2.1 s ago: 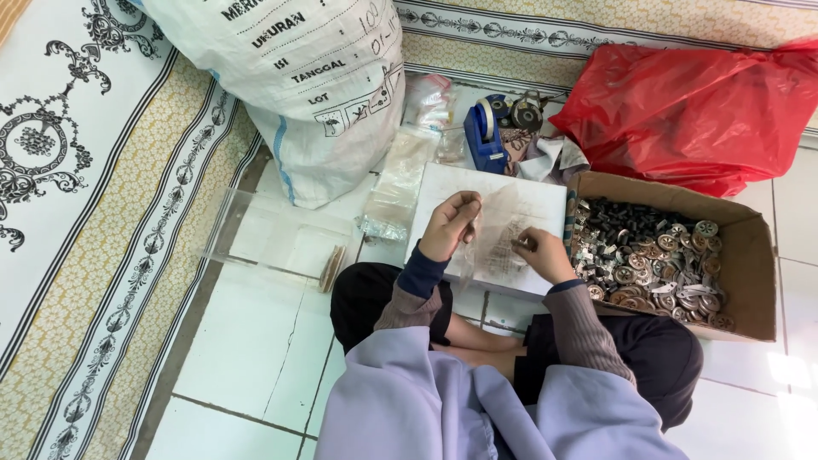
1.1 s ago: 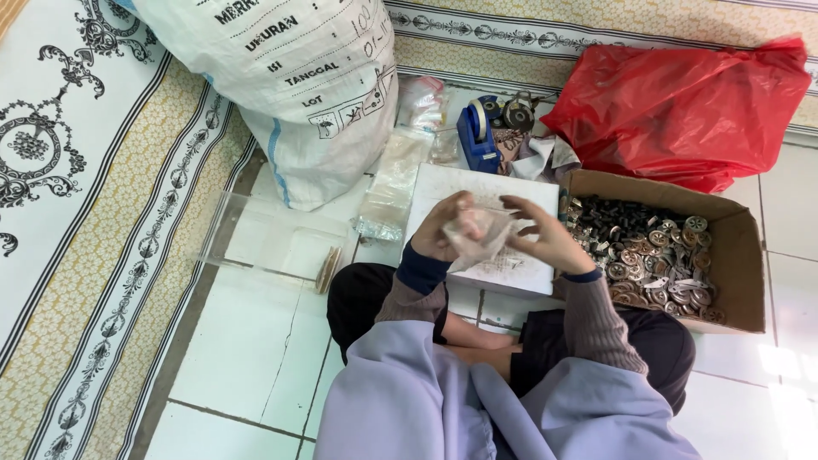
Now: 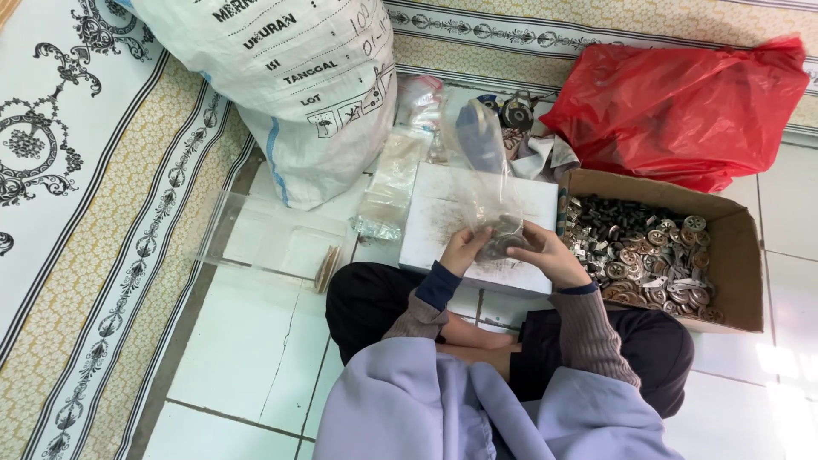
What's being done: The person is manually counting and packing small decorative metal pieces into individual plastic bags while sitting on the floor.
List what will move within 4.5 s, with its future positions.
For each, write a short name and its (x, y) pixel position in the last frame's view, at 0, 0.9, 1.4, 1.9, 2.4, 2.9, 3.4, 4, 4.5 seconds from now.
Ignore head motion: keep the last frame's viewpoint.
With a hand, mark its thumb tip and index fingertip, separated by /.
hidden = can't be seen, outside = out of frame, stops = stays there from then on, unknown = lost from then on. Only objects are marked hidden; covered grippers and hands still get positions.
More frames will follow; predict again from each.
clear plastic bag with metal pieces: (489, 198) (502, 191) (500, 196) (514, 208) (528, 229) (514, 220) (504, 226) (514, 226) (519, 215)
left hand: (493, 225)/(489, 244) (512, 229)/(492, 249) (508, 234)/(500, 240) (515, 232)/(508, 231) (511, 243)/(499, 236) (515, 258)/(508, 238) (519, 248)/(505, 229) (501, 239)/(511, 238) (500, 255)/(505, 236)
right hand: (508, 253)/(505, 223) (510, 249)/(512, 231) (515, 253)/(516, 229) (554, 226)/(541, 230) (575, 231)/(558, 223) (537, 262)/(532, 231) (512, 256)/(523, 238) (540, 245)/(535, 236) (548, 251)/(546, 230)

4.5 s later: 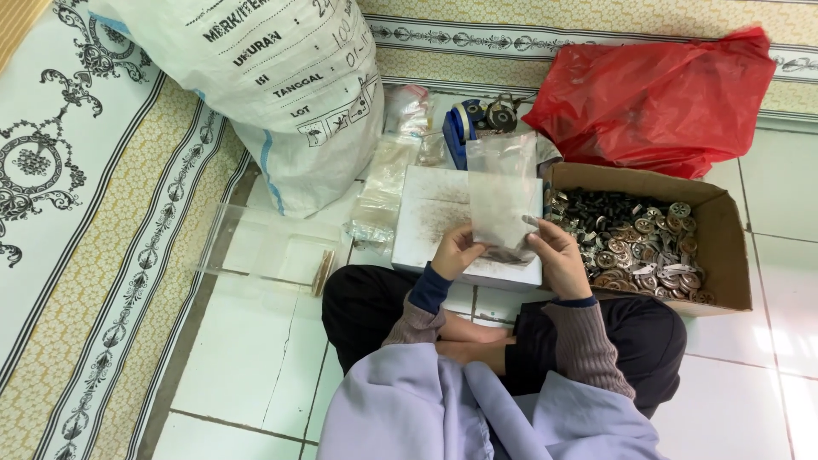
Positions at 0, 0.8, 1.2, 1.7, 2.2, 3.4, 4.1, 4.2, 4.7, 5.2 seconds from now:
clear plastic bag with metal pieces: (501, 207) (494, 226) (491, 238) (492, 225) (471, 219) (472, 219) (475, 228) stops
left hand: (486, 247)/(489, 228) (488, 229)/(498, 225) (480, 229)/(488, 224) (473, 246)/(467, 254) (466, 247)/(466, 232) (465, 234)/(465, 212) (471, 236)/(465, 210) (470, 236)/(465, 205) (460, 188)/(455, 166) (458, 194)/(459, 184)
right hand: (530, 239)/(527, 219) (524, 237)/(519, 232) (498, 261)/(487, 255) (504, 222)/(498, 219) (472, 250)/(472, 230) (468, 233)/(467, 214) (466, 205)/(470, 184) (466, 204)/(470, 184) (473, 196)/(489, 174) (490, 199)/(494, 182)

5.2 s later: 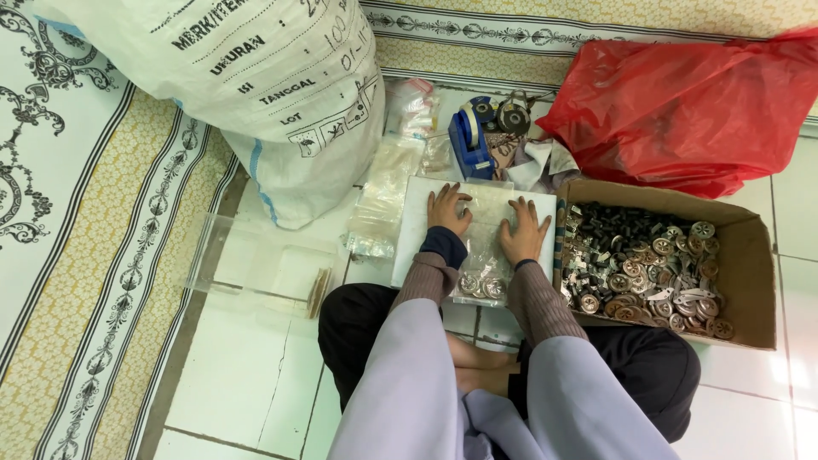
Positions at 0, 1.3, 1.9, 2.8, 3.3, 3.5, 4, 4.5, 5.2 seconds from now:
clear plastic bag with metal pieces: (484, 249) (487, 261) (488, 258) (488, 260) (492, 259) (490, 261) (496, 247) (500, 243) (500, 257)
left hand: (469, 212)/(470, 200) (467, 228)/(478, 215) (463, 219)/(469, 223) (471, 227)/(477, 203) (475, 239)/(482, 233) (477, 217)/(483, 215) (495, 205)/(490, 193) (497, 213)/(497, 192) (525, 227)/(523, 214)
right hand: (504, 221)/(509, 202) (512, 225)/(507, 221) (520, 226)/(507, 218) (501, 243)/(497, 218) (515, 249)/(505, 228) (510, 248)/(503, 222) (518, 216)/(518, 202) (537, 211)/(539, 193) (526, 233)/(528, 225)

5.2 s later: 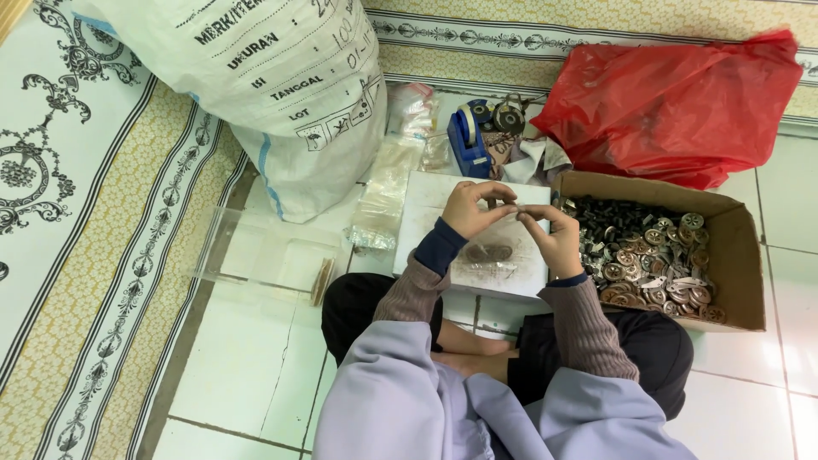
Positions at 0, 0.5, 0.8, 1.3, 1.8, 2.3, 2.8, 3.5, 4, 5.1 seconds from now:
clear plastic bag with metal pieces: (493, 238) (515, 230) (506, 229) (508, 256) (494, 247) (489, 247) (485, 243) (494, 243) (500, 260) (499, 242)
left hand: (517, 208)/(515, 196) (493, 220)/(492, 213) (488, 221)/(483, 220) (526, 226)/(525, 219) (496, 251)/(497, 188) (469, 221)/(477, 214) (470, 220)/(473, 212) (476, 220)/(478, 215) (481, 238)/(489, 235) (476, 228)/(480, 227)
right hand: (518, 216)/(520, 208) (557, 211)/(552, 204) (552, 214)/(553, 205) (523, 239)/(540, 209) (527, 238)/(524, 232) (526, 241)/(529, 237) (530, 230)/(515, 232) (536, 240)/(536, 232) (551, 239)/(543, 240) (537, 232)/(531, 229)

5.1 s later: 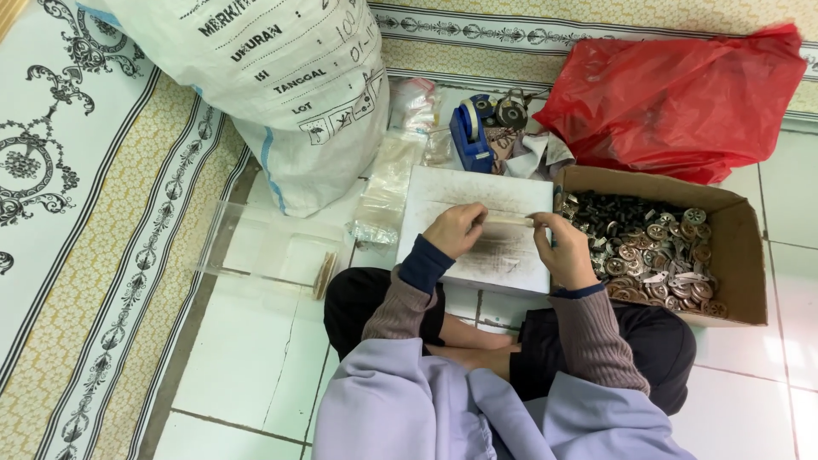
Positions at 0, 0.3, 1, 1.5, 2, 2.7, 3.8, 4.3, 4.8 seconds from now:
left hand: (478, 223)/(482, 222) (484, 229)/(483, 226) (478, 227)/(482, 226) (483, 218)/(483, 210) (478, 223)/(481, 221) (481, 218)/(480, 212) (486, 212)/(488, 208) (486, 213)/(491, 204) (479, 213)/(482, 207)
right hand: (540, 225)/(534, 222) (543, 234)/(532, 231) (534, 233)/(530, 228) (527, 229)/(528, 216) (527, 229)/(522, 223) (525, 223)/(525, 216) (524, 221)/(520, 214) (523, 221)/(525, 207) (520, 217)/(515, 213)

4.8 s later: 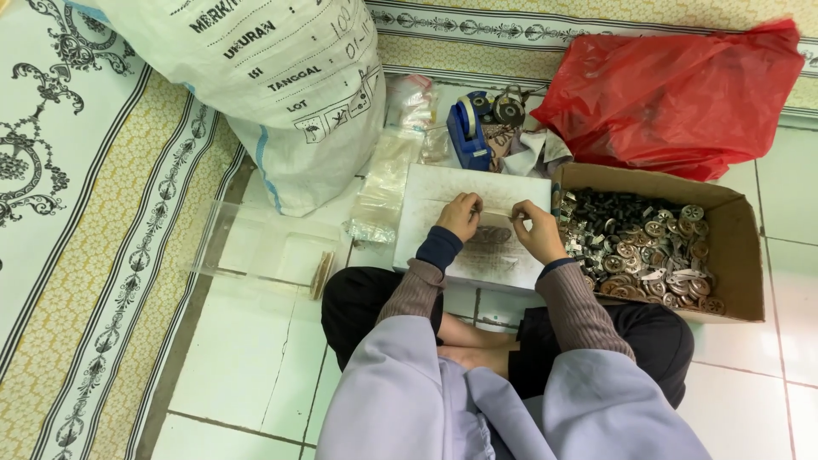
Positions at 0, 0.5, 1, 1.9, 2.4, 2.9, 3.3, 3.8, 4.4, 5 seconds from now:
clear plastic bag with metal pieces: (493, 229) (493, 228) (487, 254) (486, 236) (483, 236) (483, 238) (484, 238) (473, 245) (443, 233) (453, 234)
left hand: (477, 214)/(480, 208) (479, 211)/(481, 203) (475, 232)/(474, 228) (467, 218)/(470, 214) (467, 221)/(463, 208) (462, 226)/(466, 221) (467, 226)/(462, 220) (455, 229)/(456, 229) (425, 228)/(428, 232) (438, 226)/(440, 231)
right hand: (518, 218)/(513, 214) (513, 219)/(513, 212) (511, 239)/(508, 234) (511, 222)/(507, 219) (505, 226)/(505, 214) (508, 228)/(504, 228) (504, 229)/(506, 217) (492, 236)/(491, 232) (466, 186)/(467, 180) (485, 140)/(492, 144)

